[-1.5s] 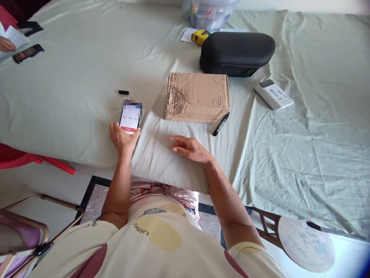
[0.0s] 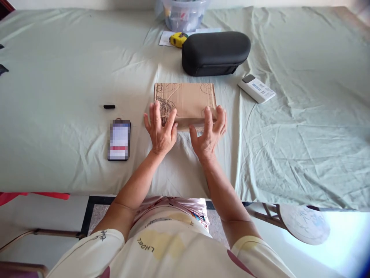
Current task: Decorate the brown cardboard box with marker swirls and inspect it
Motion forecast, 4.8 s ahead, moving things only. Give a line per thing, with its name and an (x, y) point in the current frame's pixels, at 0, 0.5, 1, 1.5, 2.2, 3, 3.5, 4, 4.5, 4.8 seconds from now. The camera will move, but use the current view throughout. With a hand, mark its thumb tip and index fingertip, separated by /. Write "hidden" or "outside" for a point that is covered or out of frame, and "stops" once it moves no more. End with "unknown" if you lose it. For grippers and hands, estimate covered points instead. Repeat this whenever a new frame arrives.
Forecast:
brown cardboard box with marker swirls: (185, 103) (184, 104) (184, 104) (180, 103) (183, 100) (180, 100) (176, 99) (176, 100) (180, 100) (179, 100)
left hand: (176, 123)/(172, 112) (178, 128)/(182, 118) (179, 128)/(187, 118) (179, 128)/(179, 114) (184, 129)/(182, 121) (175, 126)/(181, 119) stops
right hand: (192, 126)/(206, 107) (190, 131)/(189, 118) (204, 130)/(201, 117) (202, 131)/(196, 121) (204, 126)/(199, 113) (185, 125)/(188, 112) (177, 109)/(179, 104) (175, 97)/(173, 95) (181, 84)/(178, 75) (191, 88)/(185, 87)

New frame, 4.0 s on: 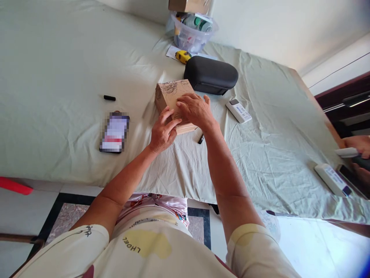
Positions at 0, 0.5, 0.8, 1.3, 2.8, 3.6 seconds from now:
brown cardboard box with marker swirls: (178, 104) (181, 106) (181, 105) (184, 106) (183, 104) (188, 113)
left hand: (172, 126)/(180, 120) (173, 126)/(180, 120) (174, 126)/(180, 119) (169, 122)/(173, 114) (165, 126)/(162, 111) (171, 125)/(166, 101)
right hand: (178, 102)/(175, 99) (183, 92)/(182, 83) (193, 97)/(187, 95) (199, 127)/(197, 123) (190, 131)/(191, 123) (199, 132)/(201, 129)

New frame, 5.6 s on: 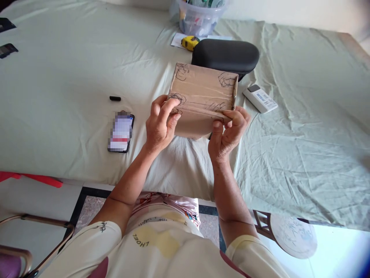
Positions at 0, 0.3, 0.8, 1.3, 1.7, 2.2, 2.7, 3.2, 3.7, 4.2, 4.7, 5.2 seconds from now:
brown cardboard box with marker swirls: (202, 101) (200, 99) (197, 100) (196, 100) (196, 99) (197, 96) (201, 99) (200, 97) (204, 96) (204, 97) (203, 96) (195, 97)
left hand: (177, 116)/(177, 101) (179, 109)/(178, 94) (174, 113)/(164, 88) (167, 116)/(167, 102) (170, 123)/(165, 109) (167, 129)/(167, 123) (175, 129)/(168, 130) (179, 117)/(171, 99) (180, 118)/(171, 100) (180, 118)/(173, 102) (179, 119)/(173, 102) (171, 116)/(163, 97)
right hand: (215, 123)/(219, 107) (211, 123)/(229, 101) (218, 124)/(212, 118) (212, 126)/(212, 117) (201, 129)/(205, 125) (193, 133)/(197, 132) (199, 132)/(202, 135) (199, 128)/(202, 122) (200, 127)/(202, 125) (204, 127)/(219, 106) (203, 127)/(208, 116) (195, 130)/(201, 122)

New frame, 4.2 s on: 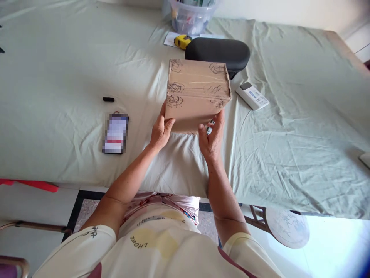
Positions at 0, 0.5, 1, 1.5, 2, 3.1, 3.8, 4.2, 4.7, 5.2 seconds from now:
brown cardboard box with marker swirls: (197, 96) (196, 95) (188, 96) (187, 95) (190, 99) (191, 96) (194, 93) (194, 91) (196, 90) (193, 88)
left hand: (174, 117)/(167, 102) (173, 118)/(167, 102) (165, 115)/(156, 97) (168, 117)/(156, 102) (163, 121)/(146, 92) (202, 113)/(190, 86) (180, 108)/(182, 88) (183, 102)/(184, 91) (182, 104)/(183, 93) (181, 108)/(182, 91)
right hand: (198, 125)/(212, 105) (198, 126)/(202, 115) (189, 129)/(196, 121) (190, 128)/(195, 121) (198, 124)/(201, 120) (195, 128)/(197, 127) (188, 133)/(183, 125) (197, 128)/(192, 123) (189, 126)/(194, 106) (197, 117)/(217, 93)

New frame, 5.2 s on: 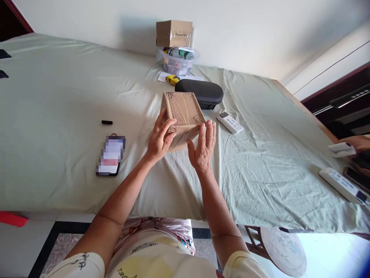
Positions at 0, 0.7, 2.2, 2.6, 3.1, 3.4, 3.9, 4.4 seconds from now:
brown cardboard box with marker swirls: (183, 119) (181, 114) (179, 111) (177, 111) (180, 117) (182, 119) (181, 120) (184, 118)
left hand: (174, 134)/(175, 120) (167, 138)/(160, 124) (172, 144)/(157, 127) (172, 144)/(158, 130) (170, 147)/(162, 136) (171, 147)/(161, 136) (170, 148)/(160, 136) (164, 147)/(161, 133)
right hand: (187, 141)/(202, 124) (184, 148)/(191, 133) (177, 148)/(184, 135) (180, 148)/(184, 136) (178, 149)/(184, 138) (179, 149)/(183, 141) stops

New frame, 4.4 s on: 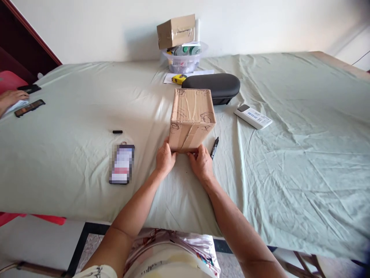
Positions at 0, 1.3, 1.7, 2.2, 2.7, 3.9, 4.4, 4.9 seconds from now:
brown cardboard box with marker swirls: (191, 120) (186, 118) (186, 119) (185, 118) (184, 120) (179, 137) (184, 135) (185, 135)
left hand: (174, 152)/(169, 138) (173, 148)/(164, 140) (175, 150)/(163, 136) (175, 150)/(163, 137) (174, 154)/(163, 136) (178, 165)/(166, 142) (181, 156)/(179, 144) (180, 156)/(171, 141)
right hand: (190, 153)/(192, 145) (181, 151)/(187, 147) (181, 152)/(187, 150) (181, 152)/(187, 150) (181, 155)/(189, 152) (192, 160)/(211, 135) (188, 156)/(183, 145) (196, 157)/(219, 137)

